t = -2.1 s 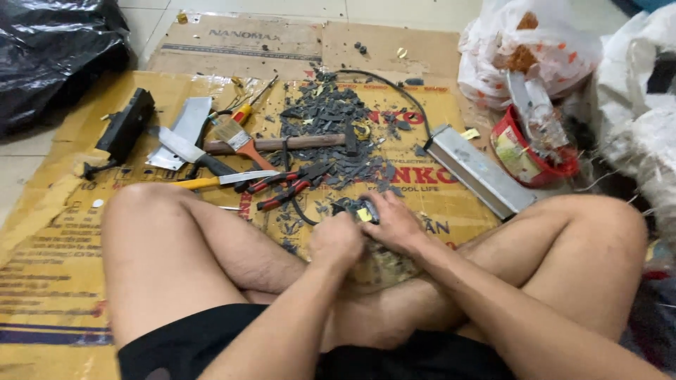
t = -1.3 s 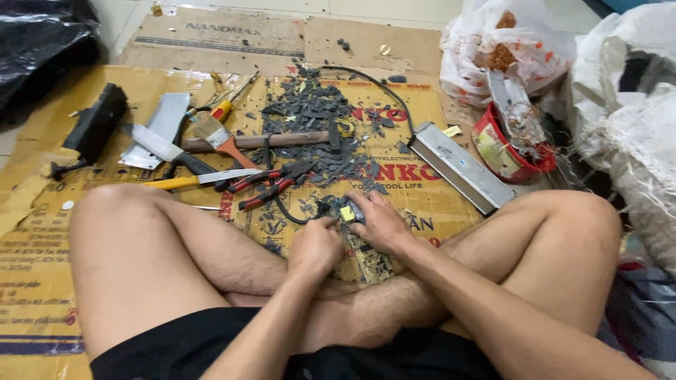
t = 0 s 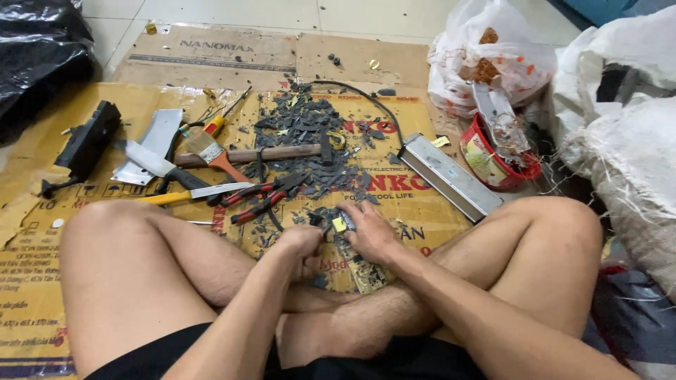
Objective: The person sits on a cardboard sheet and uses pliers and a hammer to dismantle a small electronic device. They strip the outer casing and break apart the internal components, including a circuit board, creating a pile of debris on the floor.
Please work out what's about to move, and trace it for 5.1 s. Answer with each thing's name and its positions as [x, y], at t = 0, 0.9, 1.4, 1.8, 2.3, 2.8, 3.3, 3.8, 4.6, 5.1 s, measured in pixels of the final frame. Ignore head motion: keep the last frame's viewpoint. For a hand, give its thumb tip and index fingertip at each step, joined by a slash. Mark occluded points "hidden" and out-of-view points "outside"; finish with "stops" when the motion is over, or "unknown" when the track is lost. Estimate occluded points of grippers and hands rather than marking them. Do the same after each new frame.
circuit board with yellow transformer and black cable: [352, 247] [354, 234] [354, 228] [350, 223] [356, 244] [354, 242] [350, 241] [350, 240] [351, 229] [349, 228]
screwdriver with dark handle: [320, 229] [317, 228] [335, 231] [337, 231] [337, 234] [339, 235] [329, 233] stops
left hand: [317, 240]/[322, 246] [318, 239]/[318, 235] [331, 243]/[333, 238] [334, 243]/[335, 235] [335, 245]/[334, 237] [337, 249]/[337, 241] [324, 240]/[328, 242] [318, 241]/[320, 247] [332, 236]/[333, 238] [328, 241]/[315, 247]
right hand: [347, 234]/[340, 207] [359, 225]/[347, 201] [356, 220]/[356, 212] [354, 218]/[350, 219] [355, 214]/[358, 222] [349, 234]/[353, 228] [341, 232]/[348, 225] [345, 229]/[348, 223] [338, 229]/[355, 214] [336, 226]/[352, 211]

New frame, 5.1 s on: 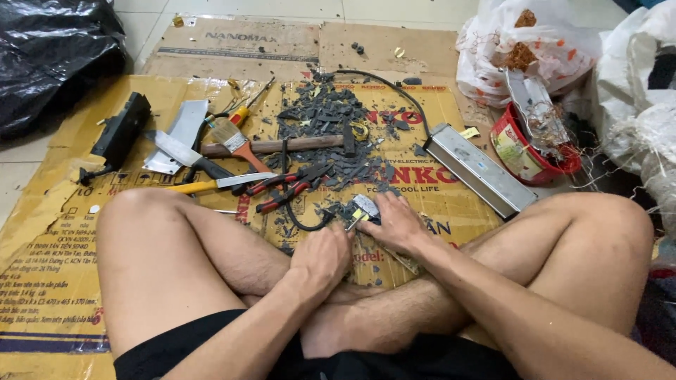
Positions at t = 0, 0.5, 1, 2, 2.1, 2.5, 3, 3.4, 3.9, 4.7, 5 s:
circuit board with yellow transformer and black cable: [372, 223] [371, 220] [372, 213] [374, 207] [376, 207] [377, 207] [381, 207] [381, 206] [378, 219] [372, 217] [372, 217]
screwdriver with dark handle: [350, 227] [353, 223] [352, 223] [362, 212] [365, 212] [363, 213] [363, 212] [368, 210] [358, 221] hidden hidden
left hand: [351, 235]/[338, 241] [352, 225]/[347, 251] [353, 225]/[338, 240] [368, 213]/[355, 232] [365, 210]/[368, 228] [359, 209]/[357, 224] [363, 212]/[349, 237] [379, 211]/[362, 221] [363, 225]/[344, 227] [347, 215]/[350, 224] [356, 229]/[355, 230]
right hand: [359, 221]/[376, 206] [359, 223]/[376, 206] [361, 223]/[379, 202] [365, 214]/[381, 196] [366, 214]/[381, 196] [366, 216]/[383, 198] [366, 214]/[386, 196] [373, 211]/[385, 194] [366, 228]/[386, 211] [361, 221]/[370, 195] [360, 217]/[371, 197]

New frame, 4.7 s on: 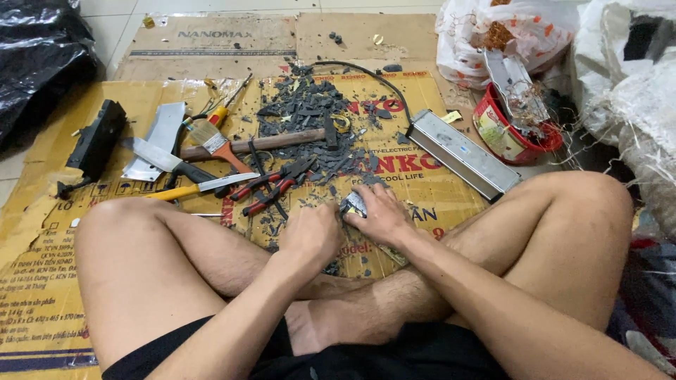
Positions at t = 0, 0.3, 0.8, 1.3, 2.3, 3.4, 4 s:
circuit board with yellow transformer and black cable: [358, 212] [358, 213] [360, 214] [356, 209] [363, 218] [364, 223] [369, 231]
left hand: [329, 214]/[334, 222] [339, 227]/[338, 227] [353, 222]/[353, 232] [349, 216]/[345, 232] [348, 226]/[346, 232] [338, 213]/[340, 210] [330, 225]/[333, 215]
right hand: [347, 217]/[355, 190] [345, 214]/[356, 192] [351, 212]/[354, 192] [350, 217]/[356, 193] [350, 216]/[359, 195] [346, 210]/[351, 193] [344, 199]/[344, 201]

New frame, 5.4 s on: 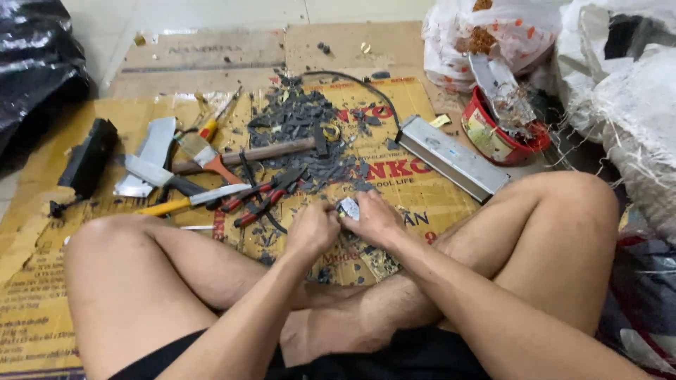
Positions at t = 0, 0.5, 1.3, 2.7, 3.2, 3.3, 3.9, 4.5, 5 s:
circuit board with yellow transformer and black cable: [352, 215] [359, 221] [356, 221] [365, 234] [346, 223] stops
screwdriver with dark handle: [333, 212] [302, 208] [332, 213] hidden [321, 223] [321, 222] [321, 223] [322, 223] hidden
left hand: [336, 218]/[338, 218] [287, 208]/[292, 206] [321, 213]/[324, 216] [342, 206]/[333, 217] [319, 226]/[322, 224] [317, 227]/[322, 225] [317, 227]/[321, 229] stops
right hand: [345, 221]/[357, 206] [342, 224]/[355, 201] [341, 228]/[351, 204] [354, 229]/[354, 201] [336, 230]/[350, 202] stops

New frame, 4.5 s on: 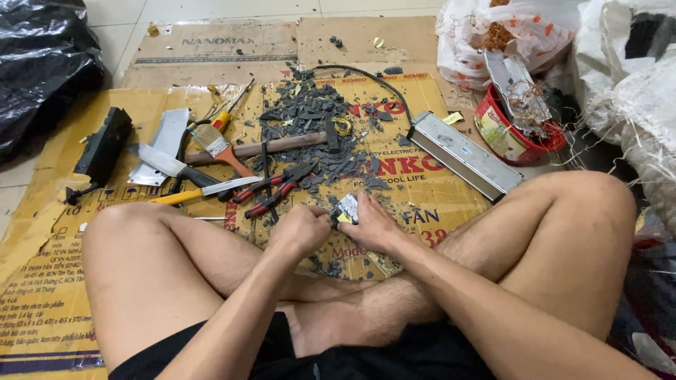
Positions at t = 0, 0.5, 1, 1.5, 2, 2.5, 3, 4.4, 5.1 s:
circuit board with yellow transformer and black cable: [350, 217] [349, 218] [349, 220] [358, 230] [361, 226] [357, 204] [350, 212] [351, 214] [348, 208]
left hand: [327, 221]/[330, 221] [324, 220]/[328, 226] [321, 234]/[320, 236] [320, 223]/[315, 227] [315, 233]/[320, 224] [320, 239]/[320, 232] [321, 239]/[320, 228] [319, 232]/[323, 235] [326, 221]/[336, 238]
right hand: [339, 226]/[354, 202] [340, 227]/[356, 210] [339, 229]/[355, 210] [339, 228]/[356, 204] [369, 226]/[373, 215] [366, 208]/[365, 217] [363, 213]/[363, 220] [358, 231]/[368, 203] [346, 221]/[357, 197]

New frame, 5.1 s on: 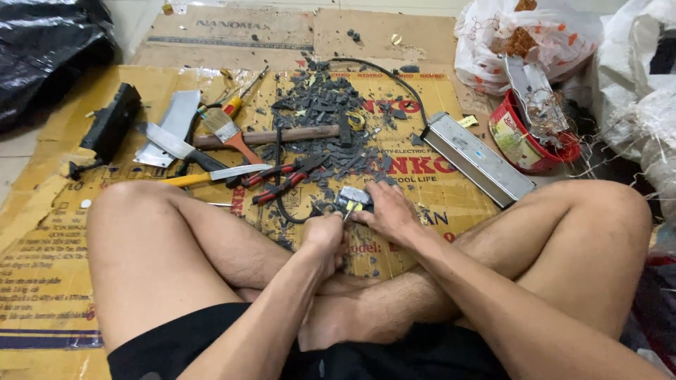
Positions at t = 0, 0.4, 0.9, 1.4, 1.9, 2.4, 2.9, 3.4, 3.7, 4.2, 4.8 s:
circuit board with yellow transformer and black cable: [357, 206] [361, 197] [382, 221] [391, 215] [389, 214] [365, 225] [371, 226] [369, 210] [370, 207] [372, 209] [370, 203]
screwdriver with dark handle: [344, 217] [343, 211] [334, 205] [343, 188] [348, 183] [340, 202] [337, 200] [343, 216] [351, 222] [344, 226] [353, 210]
left hand: [335, 217]/[344, 235] [335, 208]/[338, 224] [332, 201]/[328, 219] [332, 179]/[328, 200] [340, 170]/[323, 183] [344, 218]/[334, 223] [328, 205]/[325, 214] [338, 218]/[339, 223] [348, 232]/[354, 225] [335, 247]/[352, 218] [351, 226]/[356, 215]
right hand: [354, 219]/[366, 195] [347, 208]/[367, 190] [376, 159]/[352, 186] [388, 150]/[365, 179] [395, 155]/[365, 185] [360, 198]/[378, 200] [358, 214]/[381, 188] [372, 219]/[367, 193] [365, 222]/[371, 197] [366, 223]/[372, 200] [369, 215]/[372, 198]

